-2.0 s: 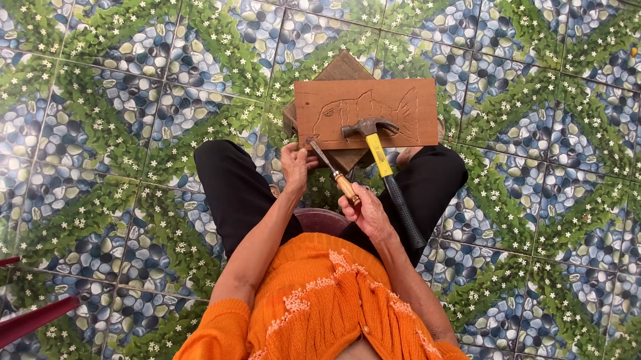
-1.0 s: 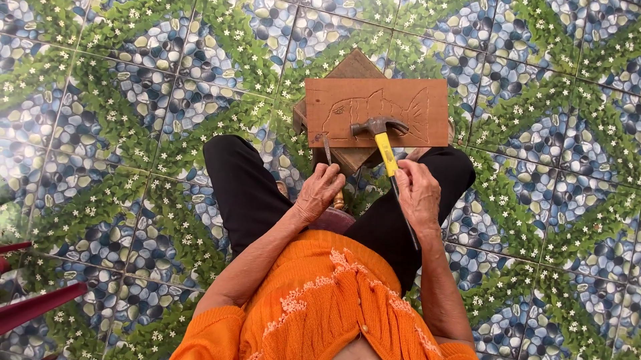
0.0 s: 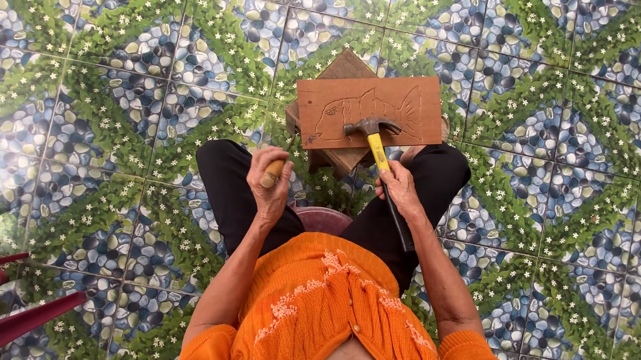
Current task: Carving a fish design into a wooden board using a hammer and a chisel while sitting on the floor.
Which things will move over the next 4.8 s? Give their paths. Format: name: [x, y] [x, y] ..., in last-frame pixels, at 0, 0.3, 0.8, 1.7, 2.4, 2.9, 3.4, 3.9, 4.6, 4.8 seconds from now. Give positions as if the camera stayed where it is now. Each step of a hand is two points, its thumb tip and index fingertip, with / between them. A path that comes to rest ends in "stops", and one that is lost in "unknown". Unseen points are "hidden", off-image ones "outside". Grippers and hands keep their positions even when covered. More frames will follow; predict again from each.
wooden-handled chisel: [274, 170] [309, 177] [320, 171] [328, 172] [298, 157] [302, 158] [276, 138] [294, 141] [268, 152] [272, 140]
yellow and black claw hammer: [386, 175] [376, 184] [377, 186] [377, 185] [376, 186] [376, 185] [389, 169] [413, 150] [418, 136] [432, 155]
wooden board with fish carving: [369, 113] [369, 113] [369, 113] [369, 113] [369, 113] [369, 113] [369, 113] [366, 111] [343, 102] [343, 102]
left hand: [291, 159]/[287, 154] [317, 178]/[319, 172] [324, 182]/[329, 176] [332, 182]/[336, 174] [306, 158]/[301, 151] [309, 161]/[304, 154] [286, 134]/[282, 139] [304, 142]/[297, 138] [280, 151]/[272, 143] [289, 143]/[280, 129]
right hand: [380, 170]/[378, 166] [371, 178]/[369, 174] [371, 178]/[371, 174] [370, 179]/[371, 177] [370, 179]/[370, 176] [371, 178]/[370, 176] [379, 162]/[383, 163] [408, 142]/[412, 144] [407, 124]/[411, 129] [424, 141]/[425, 149]

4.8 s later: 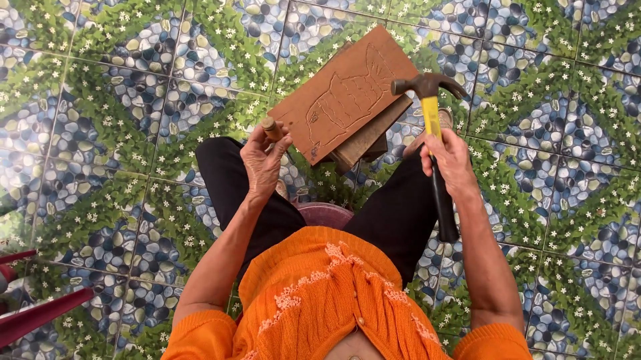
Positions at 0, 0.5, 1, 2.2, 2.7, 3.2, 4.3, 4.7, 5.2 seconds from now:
wooden-handled chisel: [273, 134] [307, 129] [327, 130] [334, 109] [320, 116] [311, 112] [346, 112] [351, 112] [359, 111]
yellow and black claw hammer: [435, 148] [444, 165] [446, 164] [445, 162] [446, 162] [445, 162] [447, 163] [448, 162] [439, 165]
left hand: [291, 137]/[281, 124] [325, 133]/[317, 125] [342, 135]/[331, 131] [342, 82]/[331, 87] [315, 95]/[314, 98] [314, 101]/[314, 92] [348, 127]/[350, 119] [351, 127]/[352, 119] [359, 126]/[364, 115]
right hand: [427, 133]/[428, 142] [450, 151]/[436, 153] [449, 151]/[440, 152] [432, 152]/[438, 152] [434, 153]/[438, 152] [435, 152]/[438, 152] [438, 151]/[440, 154] [439, 151]/[441, 154] [432, 157]/[432, 158]

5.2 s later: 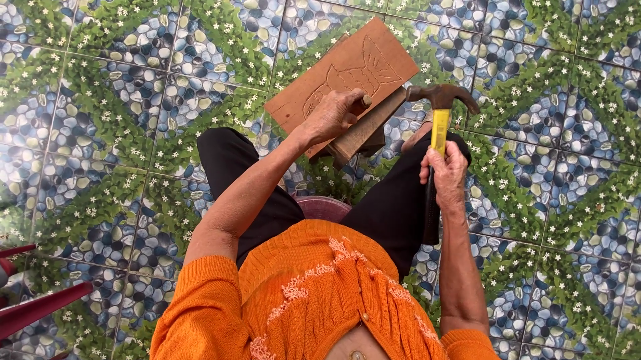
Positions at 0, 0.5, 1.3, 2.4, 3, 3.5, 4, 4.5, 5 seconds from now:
wooden-handled chisel: [357, 104] [355, 102] [355, 104] [266, 124] [268, 109] [271, 105] [288, 87] [268, 55] [321, 102]
yellow and black claw hammer: [437, 158] [426, 165] [428, 154] [390, 145] [421, 109] [425, 90] [438, 136] [478, 150] [481, 163]
wooden board with fish carving: [342, 87] [342, 87] [342, 87] [341, 88] [346, 88] [348, 90] [359, 103] stops
left hand: [356, 118]/[362, 107] [353, 115]/[358, 108] [353, 119]/[363, 104] [280, 113]/[268, 108] [281, 110]/[274, 103] [283, 109]/[275, 100] [298, 93]/[284, 75] [286, 57]/[273, 53] [328, 122]/[318, 110]
right hand: [429, 149]/[429, 151] [414, 153]/[419, 153] [418, 144]/[422, 142] [376, 137]/[386, 137] [411, 102]/[422, 97] [413, 82]/[422, 78] [439, 134]/[445, 126] [468, 135]/[474, 140] [472, 150]/[473, 158]

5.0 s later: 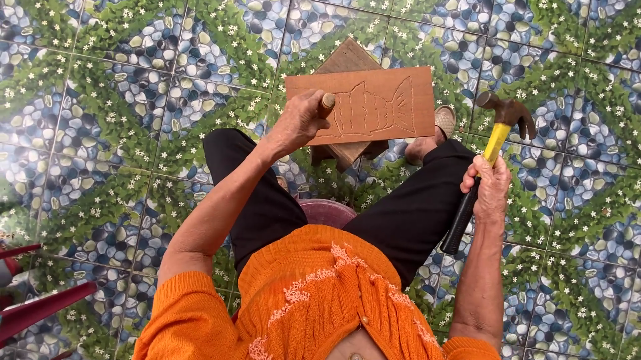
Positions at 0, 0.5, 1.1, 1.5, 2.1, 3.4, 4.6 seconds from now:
wooden-handled chisel: [324, 106] [336, 111] [356, 96] [356, 92] [354, 93] [350, 93] [347, 100]
yellow and black claw hammer: [486, 168] [487, 167] [487, 166] [488, 167] [487, 167] [486, 167] [406, 157]
left hand: [332, 126]/[322, 115] [329, 126]/[333, 113] [350, 111]/[356, 93] [348, 103]/[354, 88] [347, 107]/[354, 86] [343, 109]/[348, 87] [340, 115]/[349, 95]
right hand: [477, 155]/[478, 163] [479, 156]/[480, 161] [479, 156]/[480, 162] [480, 157]/[481, 163] [480, 155]/[481, 163] [479, 155]/[479, 161] [393, 141]/[399, 150]

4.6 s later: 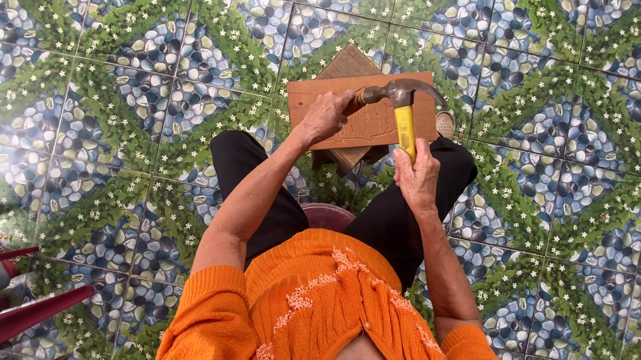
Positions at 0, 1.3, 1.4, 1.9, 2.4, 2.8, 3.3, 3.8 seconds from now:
wooden-handled chisel: [350, 105] [294, 120] [296, 117] [300, 106] [304, 79] [326, 89] [296, 97] [319, 149]
yellow and black claw hammer: [409, 162] [429, 140] [433, 138] [439, 143] [460, 150] [477, 178] stops
left hand: [342, 120]/[351, 100] [304, 119]/[295, 115] [303, 114]/[294, 110] [310, 106]/[301, 92] [307, 94]/[309, 59] [332, 103]/[326, 95] [309, 103]/[308, 86] [331, 177]/[331, 163]
right hand: [396, 146]/[401, 155] [425, 123]/[435, 118] [428, 123]/[440, 121] [431, 131]/[439, 130] [447, 146]/[456, 148] [469, 165]/[474, 178] stops

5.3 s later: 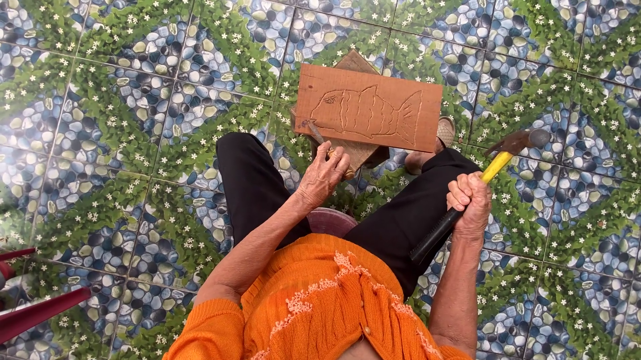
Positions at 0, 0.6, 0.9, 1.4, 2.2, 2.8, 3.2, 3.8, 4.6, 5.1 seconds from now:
wooden-handled chisel: [330, 150] [326, 149] [322, 129] [346, 103] [331, 88] [338, 92] [335, 91] [274, 134] [284, 131] [295, 151]
yellow and black claw hammer: [478, 187] [476, 186] [474, 187] [475, 187] [473, 185] [473, 184] [472, 186] [471, 186] [474, 184] [455, 179]
left hand: [340, 166]/[345, 158] [323, 163]/[339, 151] [326, 137]/[330, 125] [350, 120]/[345, 108] [337, 104]/[330, 94] [343, 109]/[336, 99] [332, 104]/[331, 95] [306, 123]/[289, 122] [293, 131]/[292, 128] [302, 152]/[300, 146]
right hand: [469, 176]/[476, 184] [468, 175]/[473, 188] [482, 171]/[472, 187] [496, 173]/[472, 185] [487, 171]/[467, 182] [487, 171]/[467, 182] [487, 171]/[467, 183] [487, 170]/[467, 182] [495, 166]/[475, 179] [470, 160]/[454, 176]

